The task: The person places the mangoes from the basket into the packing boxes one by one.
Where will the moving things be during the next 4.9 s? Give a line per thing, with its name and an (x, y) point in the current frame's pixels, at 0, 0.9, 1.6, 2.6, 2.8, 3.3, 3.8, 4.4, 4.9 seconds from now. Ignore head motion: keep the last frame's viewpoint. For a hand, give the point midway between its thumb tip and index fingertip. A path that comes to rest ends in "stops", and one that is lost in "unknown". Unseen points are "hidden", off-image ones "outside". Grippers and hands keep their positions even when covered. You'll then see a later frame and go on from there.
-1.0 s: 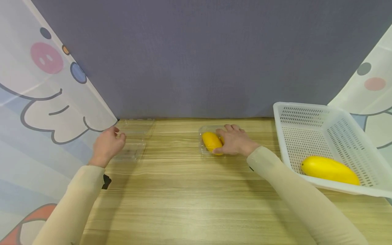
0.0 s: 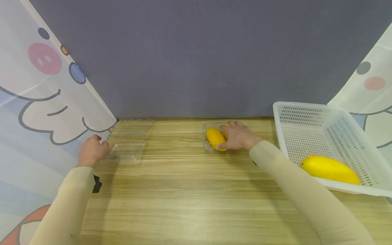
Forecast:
clear plastic box with two small mangoes: (223, 137) (226, 136) (227, 135) (232, 131) (233, 130) (235, 128) stops
clear hinged plastic packing box: (130, 141) (130, 141) (130, 142) (135, 142) (137, 142) (140, 143) (145, 143) (151, 143) (155, 143)
left hand: (95, 141) (95, 146) (98, 146) (104, 147) (105, 147) (109, 147) (116, 146) (122, 146) (127, 146)
right hand: (219, 137) (222, 135) (223, 134) (229, 130) (230, 129) (232, 128) (233, 127) (233, 125) (235, 121)

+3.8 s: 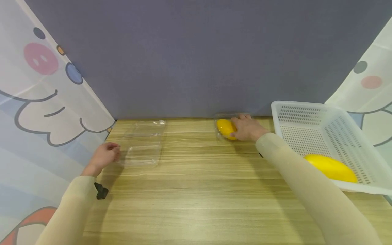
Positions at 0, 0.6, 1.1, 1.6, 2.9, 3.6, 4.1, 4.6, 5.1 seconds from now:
clear hinged plastic packing box: (144, 143) (149, 143) (154, 143) (158, 143) (164, 143) (167, 143) (169, 143) (172, 143) (172, 143)
left hand: (114, 147) (120, 147) (125, 147) (128, 147) (136, 147) (139, 148) (142, 147) (145, 148) (146, 148)
right hand: (232, 126) (232, 125) (233, 120) (239, 120) (261, 123) (279, 133) (294, 140) (306, 145) (314, 152)

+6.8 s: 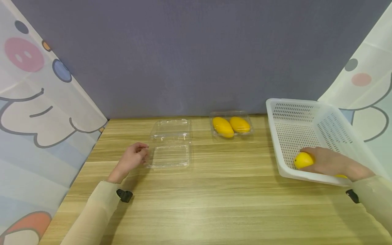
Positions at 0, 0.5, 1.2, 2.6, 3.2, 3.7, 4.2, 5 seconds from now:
large yellow mango: (322, 165) (322, 164) (326, 163) (330, 157) (327, 152) (317, 144) (308, 141) (288, 136)
left hand: (144, 149) (144, 149) (144, 148) (146, 149) (146, 150) (148, 150) (149, 151) (151, 151)
right hand: (305, 162) (304, 161) (305, 163) (309, 154) (305, 149) (295, 142) (287, 139) (266, 136)

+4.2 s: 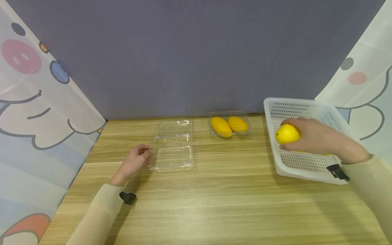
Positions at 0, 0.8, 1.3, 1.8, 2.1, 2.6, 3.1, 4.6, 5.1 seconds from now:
clear hinged plastic packing box: (174, 144) (176, 145) (177, 146) (179, 147) (179, 147) (181, 147) (181, 148) (184, 149) (185, 149)
large yellow mango: (305, 140) (285, 134) (274, 133) (263, 134) (258, 134) (247, 135) (237, 136) (212, 139) (204, 143)
left hand: (148, 151) (150, 151) (151, 152) (152, 153) (153, 154) (153, 155) (154, 155) (158, 155) (160, 156)
right hand: (284, 138) (264, 135) (254, 135) (243, 135) (238, 136) (228, 137) (219, 139) (193, 146) (187, 150)

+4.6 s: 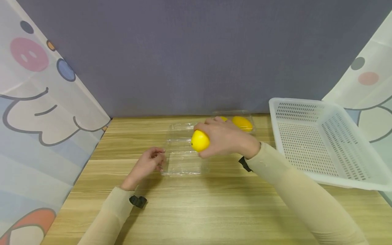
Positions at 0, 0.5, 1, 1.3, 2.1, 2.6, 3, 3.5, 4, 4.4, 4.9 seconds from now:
large yellow mango: (215, 139) (208, 143) (200, 147) (196, 150) (190, 154) (188, 156) (187, 158) stops
right hand: (196, 145) (189, 149) (182, 154) (179, 159) (173, 163) (171, 165) (168, 167) (168, 167) (168, 164) (170, 159) (179, 147)

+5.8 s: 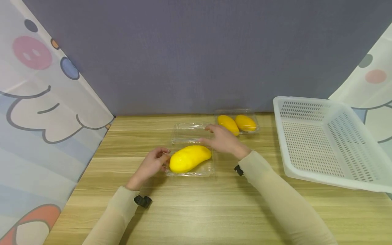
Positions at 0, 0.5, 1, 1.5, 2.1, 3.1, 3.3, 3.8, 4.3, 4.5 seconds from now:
right hand: (201, 134) (208, 135) (210, 139) (210, 140) (211, 140) (210, 135) (210, 134) (209, 128) (212, 121) (212, 118)

